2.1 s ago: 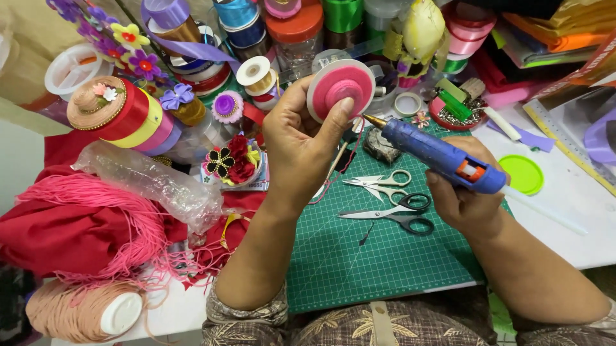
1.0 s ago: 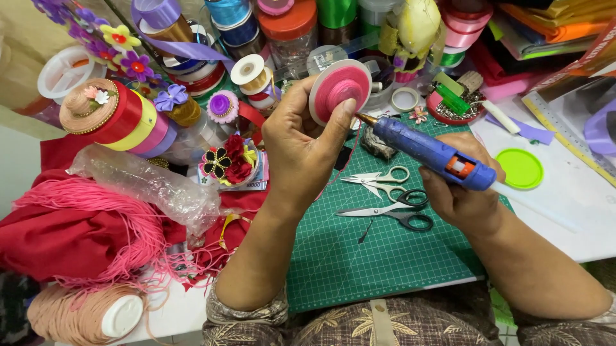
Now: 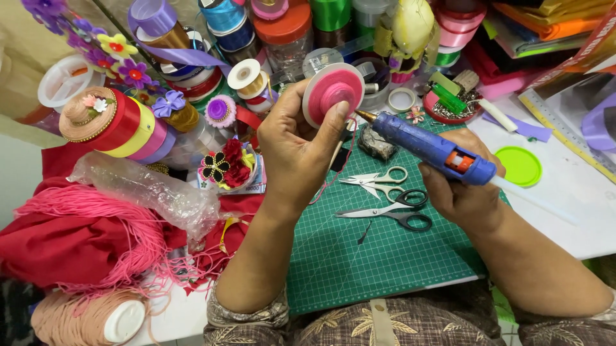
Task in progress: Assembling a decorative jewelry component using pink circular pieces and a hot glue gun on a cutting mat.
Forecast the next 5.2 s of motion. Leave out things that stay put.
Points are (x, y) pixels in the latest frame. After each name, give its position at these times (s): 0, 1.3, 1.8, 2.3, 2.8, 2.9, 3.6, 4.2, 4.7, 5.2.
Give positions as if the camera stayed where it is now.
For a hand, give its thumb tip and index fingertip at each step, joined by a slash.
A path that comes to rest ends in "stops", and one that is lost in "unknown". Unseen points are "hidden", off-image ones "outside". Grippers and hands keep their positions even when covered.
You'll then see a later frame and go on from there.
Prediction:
pink cord-wrapped mini hat with white rim: (334, 95) (345, 100) (352, 105) (359, 110) (363, 112) (365, 112) (365, 112) (305, 85) (288, 82) (272, 80)
blue hot glue gun: (429, 148) (453, 136) (461, 133) (467, 134) (465, 137) (464, 138) (454, 159) (423, 109) (372, 135) (372, 135)
thin pink cord: (332, 178) (341, 177) hidden hidden hidden hidden hidden (327, 168) (317, 170) (305, 170)
left hand: (345, 103)/(333, 81) (355, 109)/(347, 88) (365, 115)/(356, 92) (374, 119)/(367, 96) (374, 118)/(376, 101) (376, 118)/(376, 101) (371, 122)/(375, 98) (312, 91)/(306, 72) (292, 88)/(290, 69) (278, 87)/(277, 65)
right hand: (426, 163)/(434, 147) (441, 155)/(455, 132) (446, 153)/(462, 131) (449, 157)/(467, 132) (447, 157)/(461, 133) (447, 157)/(460, 134) (438, 165)/(443, 152) (424, 132)/(422, 122) (444, 142)/(435, 89) (345, 158)/(354, 104)

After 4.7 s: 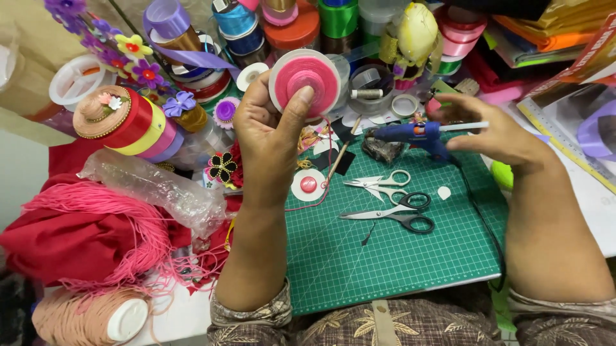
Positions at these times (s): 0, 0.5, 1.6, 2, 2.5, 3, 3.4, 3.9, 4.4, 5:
pink cord-wrapped mini hat with white rim: (304, 84) (289, 80) (304, 89) (309, 91) (314, 89) (317, 92) (320, 92) (336, 91) (347, 61) (346, 66)
thin pink cord: (329, 168) (318, 168) (361, 160) (362, 159) stops
left hand: (309, 89)/(306, 72) (296, 87)/(294, 67) (311, 103)/(283, 60) (316, 104)/(290, 59) (325, 122)/(294, 54) (323, 126)/(302, 57) (324, 128)/(302, 53) (333, 128)/(294, 40) (348, 113)/(297, 44) (345, 111)/(309, 50)
right hand: (447, 147)/(438, 96) (355, 158)/(364, 107) (356, 112)/(358, 111) (356, 112)/(360, 111) (357, 112)/(360, 109) (358, 110)/(361, 108) (358, 114)/(358, 109) (368, 106)/(368, 109) (381, 84)/(378, 90) (379, 91)/(372, 94)

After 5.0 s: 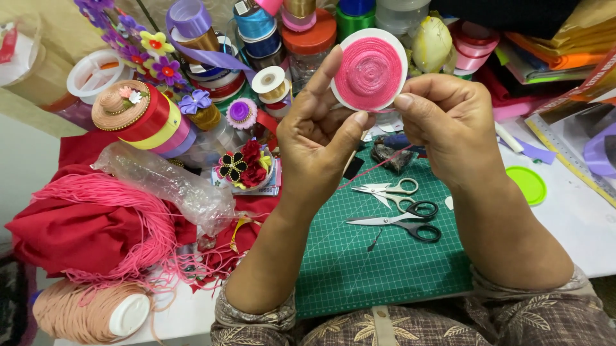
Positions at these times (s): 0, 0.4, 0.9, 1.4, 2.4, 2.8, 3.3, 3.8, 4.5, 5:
pink cord-wrapped mini hat with white rim: (370, 70) (366, 73) (362, 73) (365, 77) (366, 79) (358, 89) (355, 89) (349, 91) (361, 101) (367, 76)
left hand: (367, 114)/(335, 53) (362, 114)/(334, 55) (362, 114)/(331, 56) (366, 119)/(334, 59) (367, 122)/(331, 56) (381, 123)/(319, 48) (373, 121)/(318, 43) (363, 124)/(318, 43) (365, 135)/(339, 51) (385, 120)/(308, 51)
right hand: (400, 97)/(392, 99) (398, 100)/(389, 102) (391, 109)/(394, 108) (391, 106)/(394, 108) (389, 108)/(392, 109) (389, 105)/(391, 108) (383, 110)/(385, 118) (392, 115)/(391, 110) (390, 114)/(395, 114) (397, 93)/(398, 99)

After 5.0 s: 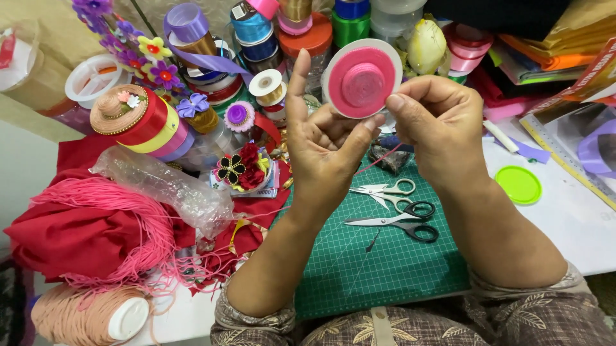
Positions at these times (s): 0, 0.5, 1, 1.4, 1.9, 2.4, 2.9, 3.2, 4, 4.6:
pink cord-wrapped mini hat with white rim: (362, 79) (358, 84) (351, 88) (351, 92) (357, 98) (353, 94) (357, 90) (347, 94) (353, 94) (355, 100)
left hand: (380, 122)/(304, 55) (373, 120)/(301, 57) (370, 117)/(299, 57) (363, 124)/(288, 51) (363, 131)/(298, 48) (375, 122)/(298, 55) (377, 125)/(308, 53) (369, 121)/(299, 54) (377, 121)/(300, 53) (376, 125)/(308, 51)
right hand: (392, 96)/(392, 101) (387, 101)/(386, 107) (377, 107)/(381, 109) (384, 113)/(385, 112) (383, 111)/(388, 117) (380, 106)/(383, 113) (381, 105)/(387, 111) (374, 111)/(377, 116) (378, 107)/(380, 115) (379, 116)/(384, 124)

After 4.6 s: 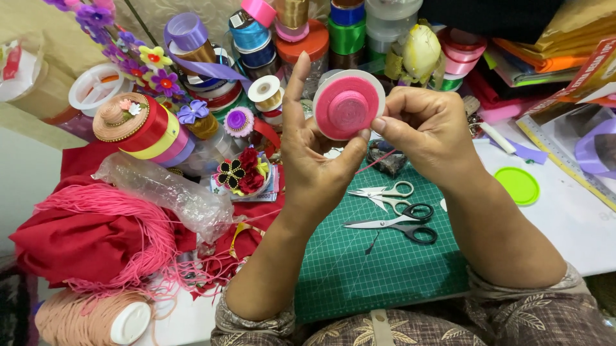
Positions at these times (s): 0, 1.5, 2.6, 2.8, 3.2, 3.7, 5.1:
pink cord-wrapped mini hat with white rim: (348, 105) (360, 85) (357, 88) (352, 88) (356, 95) (356, 92) (328, 93)
thin pink cord: (376, 161) (372, 160) (372, 160) (374, 159) (377, 156) (373, 160) (361, 173)
left hand: (369, 129)/(302, 59) (370, 122)/(295, 64) (367, 123)/(290, 63) (357, 120)/(282, 63) (357, 128)/(282, 60) (365, 122)/(293, 68) (348, 121)/(292, 60)
right hand: (373, 121)/(378, 128) (378, 105)/(383, 115) (373, 112)/(377, 115) (372, 118)/(375, 120) (371, 117)/(385, 125) (371, 114)/(375, 120) (368, 124)/(371, 113)

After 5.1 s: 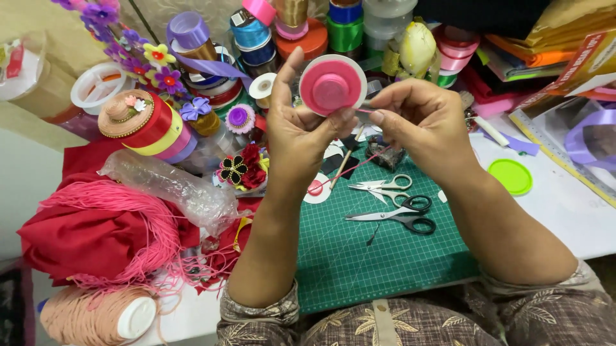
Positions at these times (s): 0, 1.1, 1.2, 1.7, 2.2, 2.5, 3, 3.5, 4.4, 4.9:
pink cord-wrapped mini hat with white rim: (332, 86) (339, 126) (333, 126) (292, 59) (283, 67) (298, 70) (310, 74) (313, 74) stops
blue hot glue gun: (379, 140) (412, 141) (411, 137) (440, 97) (404, 145) (408, 140) (410, 143) (407, 143) (408, 143) (420, 131)
thin pink cord: (364, 162) (351, 168) (339, 175) (309, 142) (304, 151) (312, 140) hidden hidden hidden hidden
left hand: (352, 112)/(297, 54) (351, 143)/(337, 131) (345, 142)/(331, 129) (311, 83)/(280, 53) (302, 94)/(245, 45) (313, 97)/(259, 46) (327, 100)/(270, 46) (327, 99)/(319, 81) (328, 97)/(325, 90) (330, 100)/(292, 56)
right hand: (371, 115)/(373, 105) (419, 167)/(421, 146) (415, 157)/(414, 143) (433, 123)/(433, 107) (397, 158)/(399, 136) (399, 155)/(403, 134) (401, 158)/(406, 137) (400, 154)/(405, 138) (401, 150)/(406, 140) (412, 143)/(421, 136)

